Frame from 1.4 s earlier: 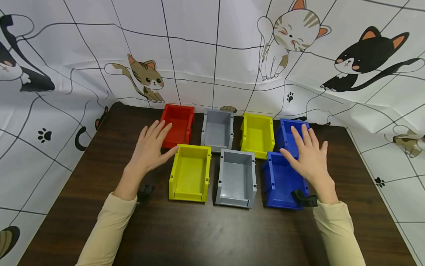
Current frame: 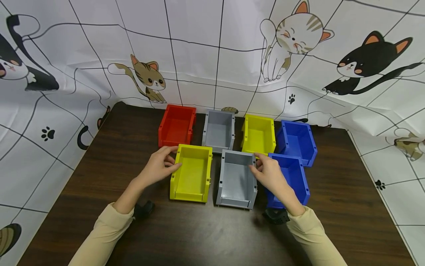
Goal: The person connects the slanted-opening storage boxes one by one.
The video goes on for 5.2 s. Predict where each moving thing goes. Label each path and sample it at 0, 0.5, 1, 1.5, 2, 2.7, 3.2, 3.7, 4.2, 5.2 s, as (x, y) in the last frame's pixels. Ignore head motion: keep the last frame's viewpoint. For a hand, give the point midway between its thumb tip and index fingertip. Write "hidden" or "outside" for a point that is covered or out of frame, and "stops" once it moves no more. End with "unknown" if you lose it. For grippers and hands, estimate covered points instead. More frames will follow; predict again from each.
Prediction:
gray storage bin: (237, 179) (237, 179) (238, 179) (237, 174) (234, 172) stops
right hand: (248, 161) (250, 161) (250, 162) (250, 156) (248, 153) (248, 152) (247, 153) stops

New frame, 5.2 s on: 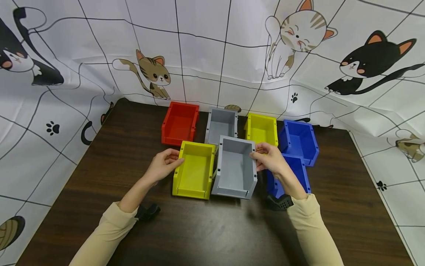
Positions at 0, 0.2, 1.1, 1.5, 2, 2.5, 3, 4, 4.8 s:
right hand: (249, 153) (249, 153) (247, 153) (247, 154) (222, 152) (210, 152) (211, 150) unknown

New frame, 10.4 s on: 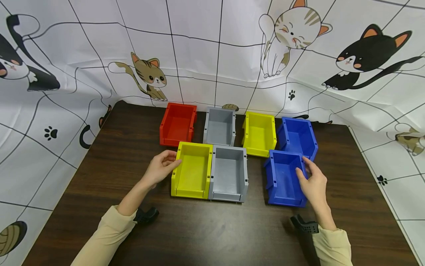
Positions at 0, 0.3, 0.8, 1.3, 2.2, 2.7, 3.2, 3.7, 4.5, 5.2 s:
blue storage bin: (287, 178) (287, 178) (286, 178) (284, 175) (272, 169) (269, 169) stops
right hand: (298, 164) (299, 164) (299, 165) (298, 161) (286, 151) (283, 152) (284, 153) (283, 154) (283, 154) (273, 149)

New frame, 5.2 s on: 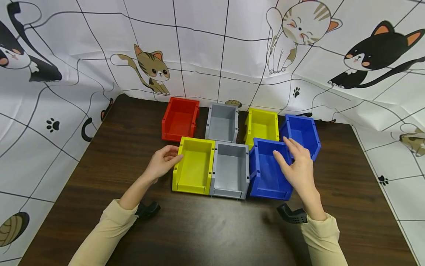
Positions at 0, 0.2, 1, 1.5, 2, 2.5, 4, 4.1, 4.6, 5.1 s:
gray storage bin: (230, 169) (230, 169) (230, 169) (230, 169) (230, 169) (230, 169) (230, 169) (230, 169) (227, 170) (221, 168)
blue storage bin: (271, 168) (271, 168) (270, 169) (268, 171) hidden hidden (266, 174) (266, 174) (264, 174) (257, 171)
right hand: (276, 147) (259, 149) (250, 151) (249, 154) unknown

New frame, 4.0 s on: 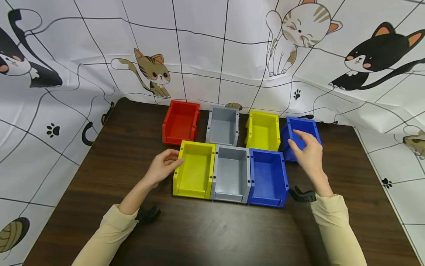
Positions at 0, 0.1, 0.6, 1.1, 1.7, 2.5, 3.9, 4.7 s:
yellow storage bin: (195, 170) (195, 170) (192, 168) (186, 168) (182, 167) stops
gray storage bin: (231, 174) (231, 174) (228, 173) (221, 171) stops
blue storage bin: (268, 177) (268, 177) (265, 177) (259, 174) (255, 173) stops
blue storage bin: (301, 140) (301, 140) (301, 140) (301, 140) (301, 140) (302, 142) (305, 164) (299, 173)
left hand: (180, 157) (180, 157) (178, 156) (170, 155) (167, 155) stops
right hand: (289, 136) (293, 134) (311, 130) (316, 132) (314, 133) (315, 138) (322, 157) (316, 165)

